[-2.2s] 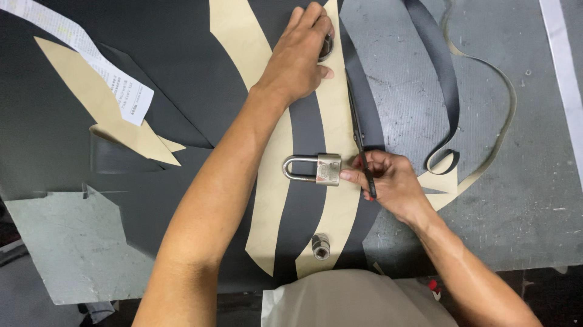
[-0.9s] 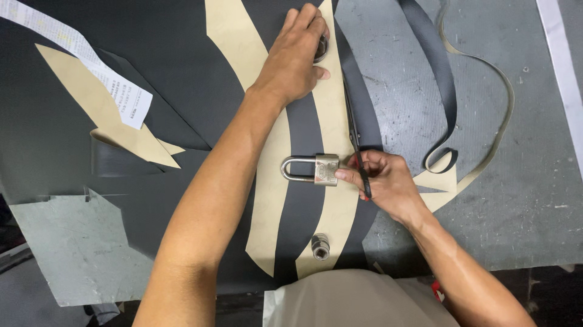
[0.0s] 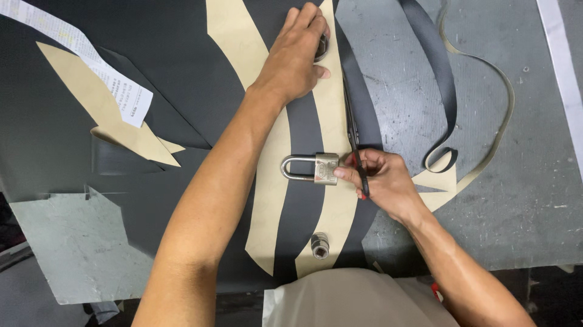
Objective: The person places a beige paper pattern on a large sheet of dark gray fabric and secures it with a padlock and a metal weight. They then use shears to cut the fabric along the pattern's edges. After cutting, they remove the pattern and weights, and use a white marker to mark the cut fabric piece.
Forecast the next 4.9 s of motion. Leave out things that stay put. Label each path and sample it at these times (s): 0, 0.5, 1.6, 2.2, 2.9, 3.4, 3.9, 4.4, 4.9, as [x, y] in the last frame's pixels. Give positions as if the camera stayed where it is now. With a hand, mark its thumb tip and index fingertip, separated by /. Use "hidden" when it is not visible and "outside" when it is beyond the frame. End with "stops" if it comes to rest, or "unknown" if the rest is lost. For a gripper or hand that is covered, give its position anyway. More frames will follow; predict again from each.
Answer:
shears with red and black handles: [353, 138] [352, 138] [351, 136] [353, 124] [346, 104] [346, 105] [343, 97] [342, 87] [340, 80]
right hand: [338, 173]/[343, 171] [338, 174]/[342, 171] [337, 170]/[343, 169] [336, 156]/[344, 157] [330, 136]/[339, 139] [330, 138]/[339, 140] [326, 130]/[336, 133] [325, 120]/[334, 122] [322, 110]/[332, 116]

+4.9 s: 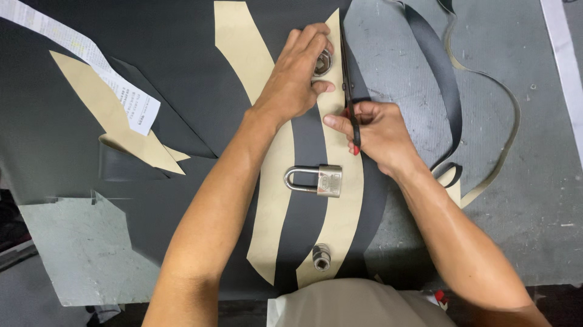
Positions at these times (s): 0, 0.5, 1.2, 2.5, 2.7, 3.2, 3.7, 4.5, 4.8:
shears with red and black handles: [347, 89] [347, 76] [421, 208] [330, 292] [328, 288] [313, 312] [272, 321] [273, 305] [272, 306]
metal padlock: [320, 180] [320, 180] [320, 180] [344, 169] [335, 160] [335, 160] [334, 164] [303, 193] [303, 193]
large round metal socket weight: [322, 63] [323, 61] [329, 40] hidden hidden hidden hidden hidden hidden
small metal socket weight: [321, 258] [321, 258] [321, 258] [321, 258] [321, 258] [297, 254] [295, 246] stops
dark gray fabric offcut strip: [374, 182] [374, 182] [419, 188] [363, 312] stops
left hand: [333, 88]/[331, 50] [331, 89]/[332, 51] [334, 65]/[334, 34] [308, 188]/[336, 182] [299, 242]/[307, 223] [280, 258]/[308, 250] [325, 183]/[347, 151] [245, 248]/[267, 256] [246, 246]/[268, 253]
right hand: [327, 119]/[337, 124] [328, 108]/[337, 114] [398, 242]/[400, 237] [307, 321]/[317, 313] [308, 310]/[317, 303] outside outside outside outside

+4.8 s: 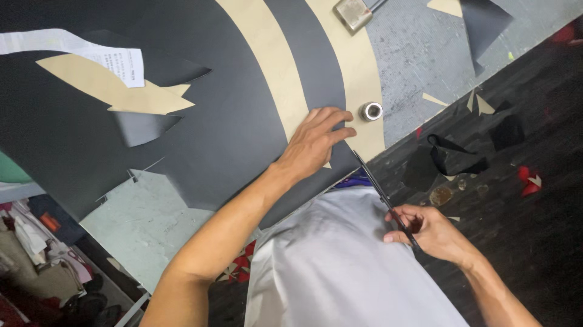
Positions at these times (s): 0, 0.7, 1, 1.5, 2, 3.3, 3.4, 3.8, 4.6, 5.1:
shears with red and black handles: [383, 197] [381, 193] [377, 188] [375, 187] [359, 216] [351, 173] [352, 173] [352, 167] [363, 161] [368, 147]
left hand: [327, 144]/[352, 132] [325, 143]/[353, 133] [325, 140]/[352, 134] [325, 140]/[351, 134] [388, 137]/[391, 105] [390, 140]/[379, 113] [391, 140]/[380, 112] [391, 139]/[379, 113] [401, 135]/[386, 104] [401, 131]/[392, 110]
right hand: [385, 241]/[389, 226] [381, 233]/[385, 222] [378, 230]/[383, 218] [375, 228]/[378, 216] [349, 230]/[348, 226] [332, 226]/[335, 235] [332, 227]/[335, 234] [338, 217]/[342, 222] [360, 207]/[362, 202] [376, 193]/[375, 196]

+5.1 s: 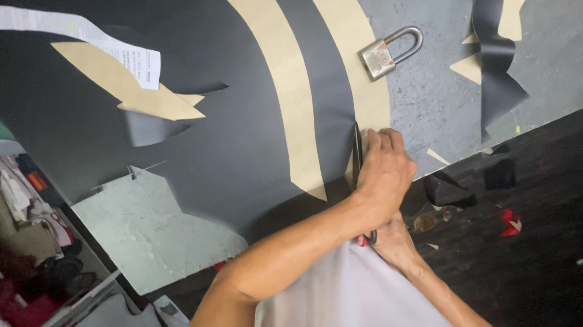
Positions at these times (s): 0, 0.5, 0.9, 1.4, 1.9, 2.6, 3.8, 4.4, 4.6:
shears with red and black handles: [359, 177] [364, 155] [378, 166] [389, 151] [398, 135] [403, 112] [386, 85] [380, 76] [380, 70]
left hand: [393, 172]/[388, 149] [399, 186]/[398, 140] [355, 135]/[351, 118] [371, 146]/[356, 136] [377, 147]/[363, 137] [383, 138]/[368, 130] outside outside outside
right hand: [359, 223]/[358, 226] [370, 212]/[373, 221] [373, 198]/[375, 205] [386, 183]/[387, 187] [399, 169]/[396, 172] [407, 145]/[406, 150] [396, 125]/[397, 124] [391, 113]/[391, 113] [390, 106]/[391, 106]

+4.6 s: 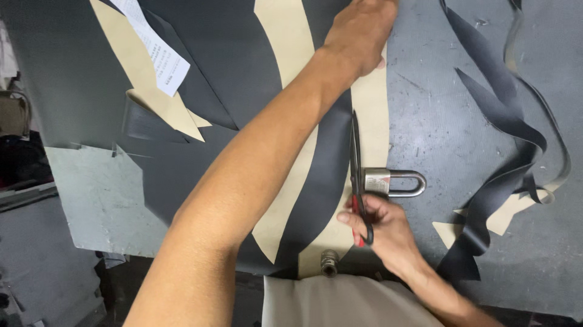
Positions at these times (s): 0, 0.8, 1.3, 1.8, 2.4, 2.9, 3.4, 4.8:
shears with red and black handles: [356, 176] [356, 156] [355, 105] [358, 97] [356, 95] [351, 87] [321, 95] [322, 89]
large round metal socket weight: hidden hidden [368, 35] [378, 25] [376, 26] [389, 25] [385, 54] [390, 64]
curved beige paper pattern: [373, 136] [373, 136] [367, 86] [373, 83] [368, 84] [362, 90] [362, 166] [362, 166]
left hand: [372, 58]/[385, 12] [368, 40]/[379, 21] [403, 49]/[387, 24] [406, 49]/[393, 24] [404, 56]/[397, 26] [413, 47]/[405, 22] [411, 58]/[401, 33] [388, 79]/[407, 52]
right hand: [341, 214]/[344, 211] [340, 191]/[346, 193] [350, 179]/[349, 174] [357, 162]/[358, 156] [352, 147]/[362, 122] [343, 142]/[354, 121] [301, 122]/[307, 138] [294, 102]/[297, 135]

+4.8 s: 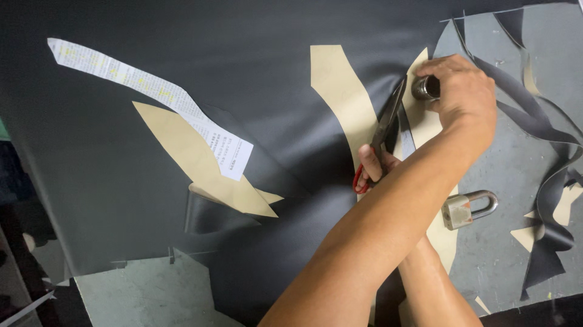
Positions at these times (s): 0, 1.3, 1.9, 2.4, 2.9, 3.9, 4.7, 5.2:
shears with red and black handles: [385, 127] [381, 99] [382, 95] [353, 283] [408, 270] [563, 172] [544, 168] [544, 168]
metal padlock: [465, 210] [465, 210] [465, 210] [465, 210] [465, 210] outside [579, 132] [579, 132]
large round metal socket weight: [425, 88] [424, 88] [418, 83] [445, 52] [482, 127] [573, 118] [564, 101] [564, 101]
small metal socket weight: [434, 302] [434, 302] [434, 302] [434, 302] [434, 302] outside outside outside
curved beige paper pattern: [445, 195] [445, 195] [445, 195] [445, 195] [445, 195] [420, 172] [405, 151] [407, 173]
dark gray fabric offcut strip: [560, 173] [560, 173] [560, 173] [560, 173] [560, 173] [533, 249] [539, 217] [539, 217]
left hand: [428, 102]/[438, 74] [437, 104]/[444, 77] [453, 86]/[441, 69] [429, 73]/[467, 34] [469, 140]/[489, 112] [398, 281]/[397, 267] [360, 252]/[356, 250] [413, 300]/[414, 272]
right hand: [360, 147]/[364, 176] [369, 105]/[359, 131] [355, 105]/[348, 130] [356, 297]/[350, 290] [380, 285]/[397, 287] [519, 198]/[551, 183] unknown

